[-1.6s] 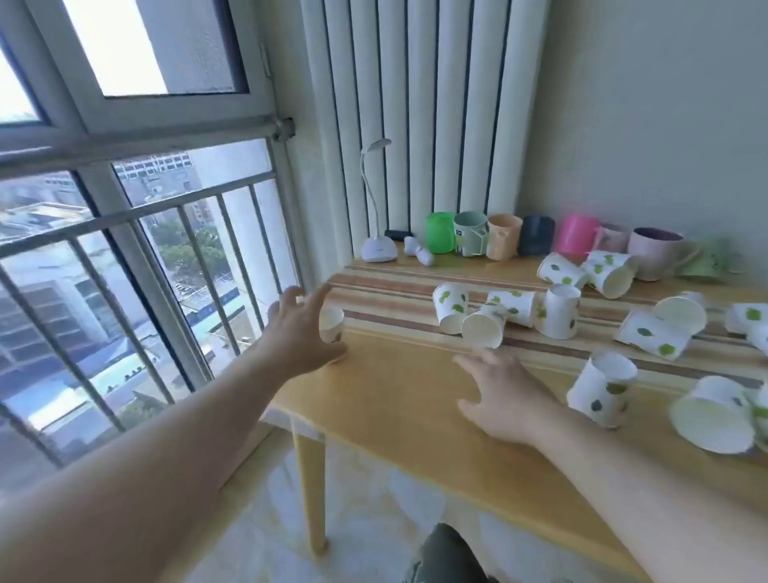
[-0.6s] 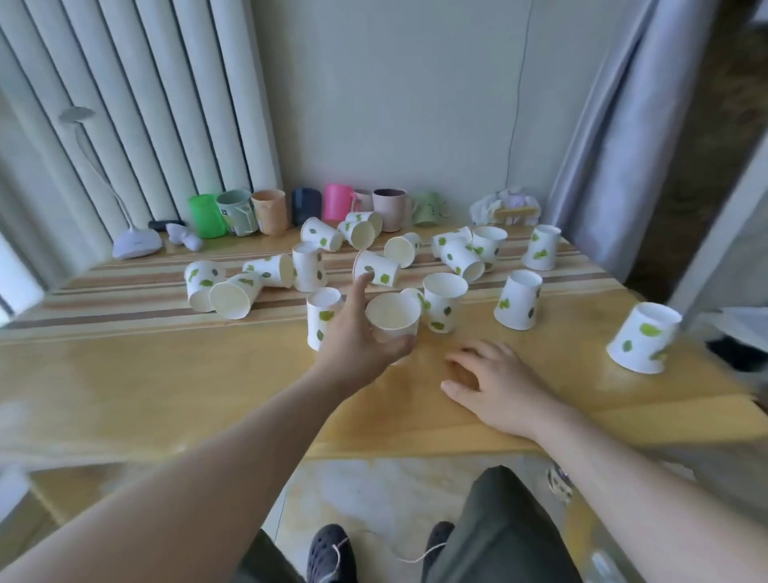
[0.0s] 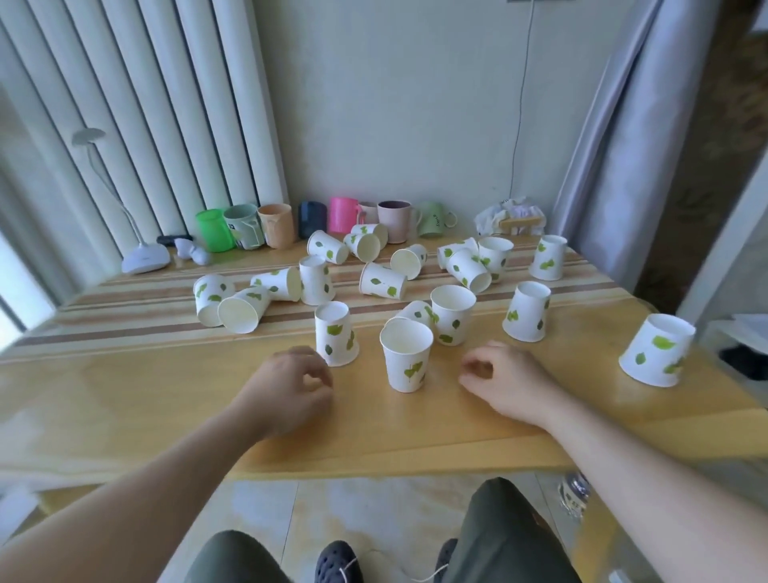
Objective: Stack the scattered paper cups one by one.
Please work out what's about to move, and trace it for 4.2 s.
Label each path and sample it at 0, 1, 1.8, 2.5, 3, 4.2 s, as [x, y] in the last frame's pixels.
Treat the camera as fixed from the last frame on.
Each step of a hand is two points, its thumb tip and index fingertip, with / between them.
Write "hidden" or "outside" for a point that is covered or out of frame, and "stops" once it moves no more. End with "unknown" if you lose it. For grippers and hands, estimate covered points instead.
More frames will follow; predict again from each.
leaf-print paper cup (base of stack): [406, 355] [406, 355] [406, 355] [406, 355] [406, 355] [400, 312]
leaf-print paper cup: [452, 314] [430, 267] [409, 340] hidden hidden hidden
leaf-print paper cup: [415, 316] [415, 316] [415, 314] [449, 274] [403, 313] hidden
leaf-print paper cup: [336, 333] [336, 333] [336, 333] [336, 333] [336, 333] [311, 312]
left hand: [328, 392]/[329, 394] [303, 373]/[305, 369] [304, 374]/[307, 370] [306, 375]/[308, 373] [304, 373]/[306, 372] [328, 322]/[299, 298]
right hand: [460, 377]/[458, 366] [415, 265]/[462, 220] [443, 334]/[406, 292] [424, 303]/[430, 265] [386, 340]/[387, 303] [390, 332]/[397, 304]

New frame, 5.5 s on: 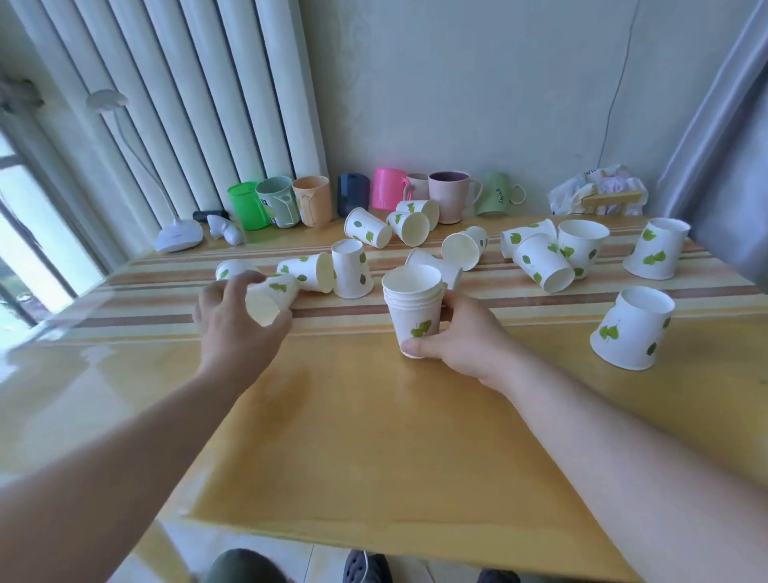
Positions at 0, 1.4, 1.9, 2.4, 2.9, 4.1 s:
leaf-print paper cup (base of stack): [415, 325] [339, 307] stops
leaf-print paper cup: [234, 272] [255, 279] [256, 276] [270, 238] [334, 270] hidden
leaf-print paper cup: [307, 272] [307, 272] [307, 272] [307, 272] [307, 272] [317, 235]
left hand: [288, 315]/[270, 282] [257, 274]/[250, 262] [262, 274]/[223, 249] [270, 243]/[240, 219] [289, 291]/[281, 246] [339, 252]/[322, 233]
right hand: [404, 348]/[415, 306] [331, 331]/[346, 300] stops

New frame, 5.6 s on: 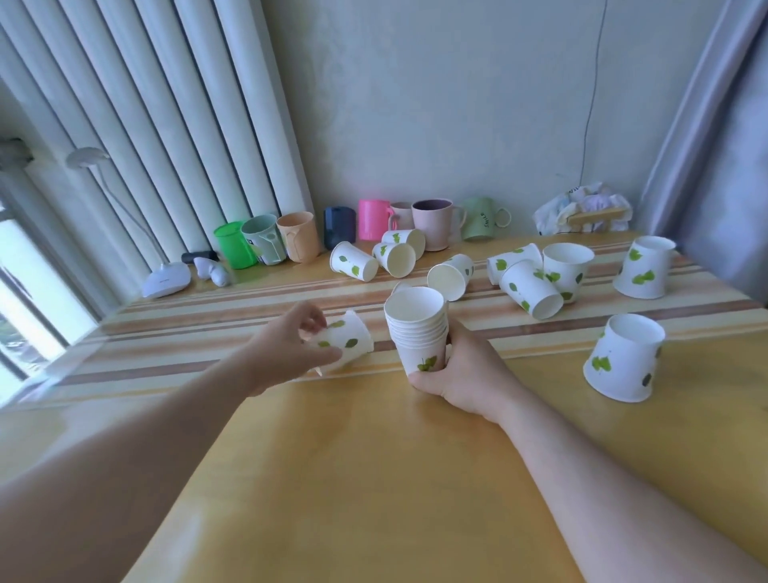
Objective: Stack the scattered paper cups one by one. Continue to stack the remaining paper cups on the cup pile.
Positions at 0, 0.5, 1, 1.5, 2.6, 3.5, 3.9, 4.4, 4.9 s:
leaf-print paper cup (base of stack): [421, 350] [420, 349] [422, 351] [344, 333] [348, 345] [499, 366] [508, 379] [514, 382] [530, 389]
leaf-print paper cup: [342, 340] [366, 254] [415, 306] hidden hidden hidden hidden hidden hidden
leaf-print paper cup: [413, 307] [413, 307] [413, 307] [413, 307] [365, 282] hidden hidden hidden hidden
leaf-print paper cup: [624, 357] [624, 357] [624, 357] [624, 357] [624, 357] [617, 355] [598, 362] [603, 302] [590, 346]
left hand: [341, 354]/[329, 327] [385, 289]/[349, 222] [434, 333]/[378, 270] [367, 351]/[344, 328] [365, 368]/[346, 326] [514, 407]/[493, 367] [526, 418]/[500, 358] [533, 423]/[508, 349] [538, 430]/[520, 359]
right hand: [413, 378]/[420, 338] [411, 380]/[419, 336] [410, 374]/[418, 335] [431, 365]/[429, 345] [328, 319]/[353, 282] [595, 360]/[618, 315] [582, 396]/[605, 341] [559, 333]/[564, 304] [620, 384]/[648, 309]

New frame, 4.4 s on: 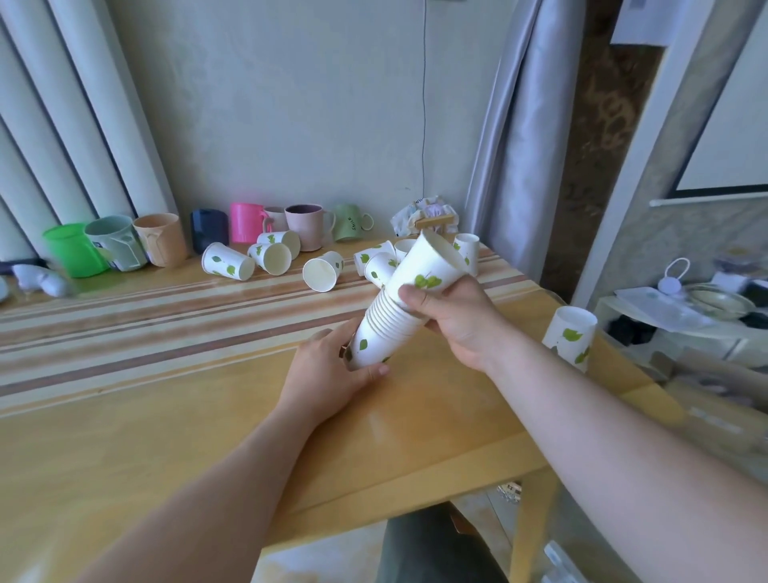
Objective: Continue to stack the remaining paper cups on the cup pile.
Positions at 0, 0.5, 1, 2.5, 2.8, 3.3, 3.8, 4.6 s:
leaf-print paper cup (base of stack): [374, 339] [386, 343] [465, 347] [293, 307] [290, 307] [291, 308] [286, 307] [302, 304]
leaf-print paper cup: [426, 270] [425, 307] hidden hidden hidden hidden hidden hidden
leaf-print paper cup: [382, 268] [382, 268] [382, 268] [385, 273] [368, 278] [369, 249] [320, 242] hidden
left hand: [388, 366]/[369, 315] [393, 371]/[378, 322] [475, 377]/[458, 328] [301, 326]/[287, 301] [300, 329]/[287, 299] [300, 329]/[287, 293] [300, 326]/[288, 297] [220, 263]/[201, 263]
right hand: [398, 293]/[400, 272] [431, 317]/[453, 273] [549, 345]/[557, 314] [393, 279]/[405, 270] [376, 272]/[394, 276] [348, 277]/[351, 262] [305, 281]/[300, 259] [288, 316]/[301, 293]

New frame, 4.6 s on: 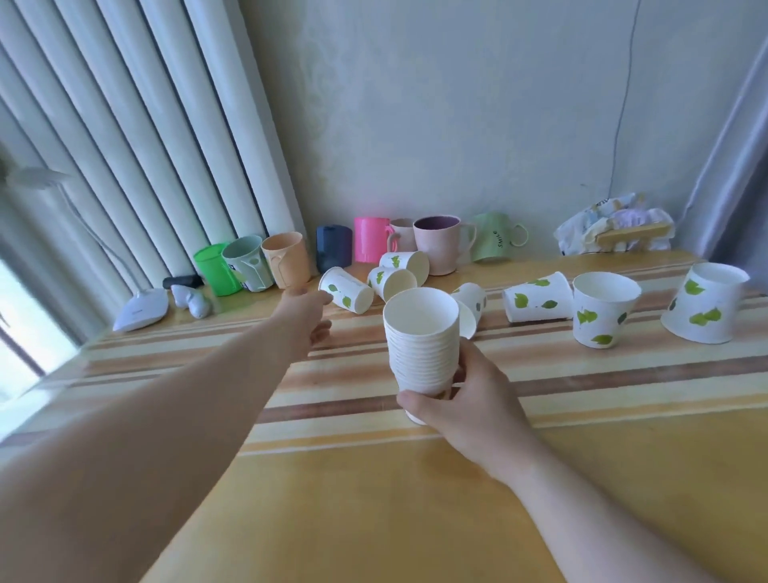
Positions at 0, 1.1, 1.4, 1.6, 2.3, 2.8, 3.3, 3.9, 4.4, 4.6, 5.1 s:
leaf-print paper cup (base of stack): [424, 379] [417, 374] [411, 368] [390, 364] [359, 362] [365, 358] [381, 366] [390, 375] [392, 376] [390, 374] [384, 368]
leaf-print paper cup: [346, 291] [384, 275] [398, 302] hidden hidden hidden hidden hidden hidden hidden hidden
leaf-print paper cup: [468, 308] [468, 308] [468, 308] [468, 308] [453, 315] [449, 229] [419, 295] hidden hidden hidden hidden
leaf-print paper cup: [602, 309] [602, 309] [602, 309] [602, 309] [602, 309] [602, 309] [602, 309] [599, 308] [486, 288] [470, 292] hidden
leaf-print paper cup: [538, 299] [538, 299] [538, 299] [538, 299] [538, 299] [538, 299] [538, 299] [538, 299] [533, 304] [532, 306] [528, 311]
left hand: [332, 297]/[315, 294] [408, 299]/[335, 213] [444, 392]/[423, 347] [421, 384]/[399, 350] [385, 377]/[357, 344] [387, 383]/[362, 339] [387, 399]/[379, 351] [401, 403]/[394, 334] [399, 408]/[395, 341] [398, 405]/[391, 336] [400, 402]/[390, 341]
right hand: [402, 397]/[423, 361] [397, 394]/[416, 348] [396, 399]/[414, 349] [406, 406]/[406, 342] [502, 323]/[443, 285] [445, 218]/[442, 231] [414, 334]/[425, 297] [569, 304]/[628, 279] [461, 275]/[479, 257] [438, 312]/[463, 278] [529, 320]/[537, 289]

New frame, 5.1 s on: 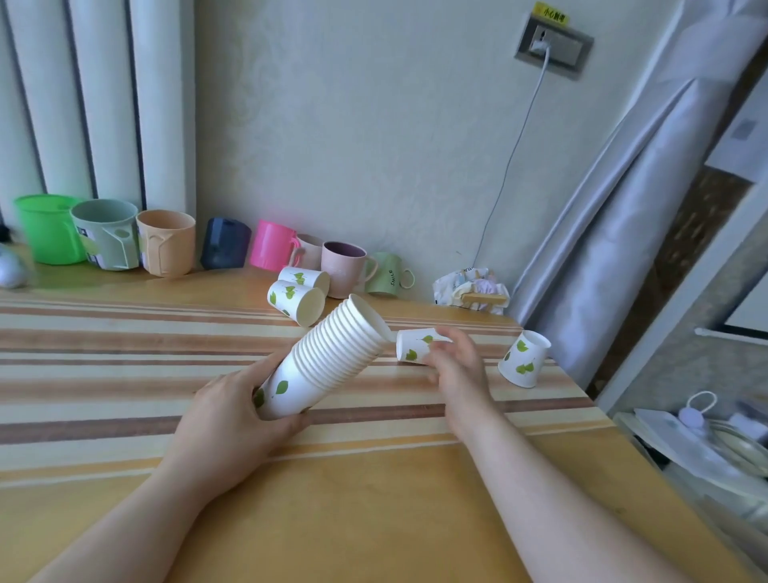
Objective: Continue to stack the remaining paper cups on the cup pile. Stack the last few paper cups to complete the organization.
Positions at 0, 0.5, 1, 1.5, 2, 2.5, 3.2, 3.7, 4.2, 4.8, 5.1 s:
leaf-print paper cup (base of stack): [295, 383] [296, 384] [292, 383] [297, 386] [301, 385] [380, 361] [367, 365] stops
leaf-print paper cup: [422, 346] [357, 301] [363, 303] [439, 304] [347, 297] hidden hidden hidden hidden hidden hidden
leaf-print paper cup: [306, 280] [306, 280] [306, 280] [306, 280] [306, 280] [306, 280] [298, 286] [323, 194] [377, 270] [368, 300] [370, 300]
leaf-print paper cup: [296, 302] [296, 302] [296, 302] [296, 302] [296, 302] [296, 302] [296, 302] [296, 302] [286, 299] [273, 295] [286, 288]
left hand: [305, 419]/[307, 356] [310, 418]/[308, 353] [307, 420]/[308, 364] [310, 418]/[305, 356] [319, 423]/[305, 374] [301, 415]/[303, 413] [270, 320]/[308, 286] [357, 195]/[336, 187] [413, 298]/[382, 236] [303, 303]/[280, 283] [298, 309]/[280, 281]
right hand: [423, 354]/[432, 329] [406, 293]/[423, 287] [346, 301]/[367, 303] [443, 286]/[457, 285] [306, 385]/[351, 328] [362, 376]/[383, 347] [355, 380]/[371, 356] [354, 381]/[371, 357] [345, 383]/[367, 356] stops

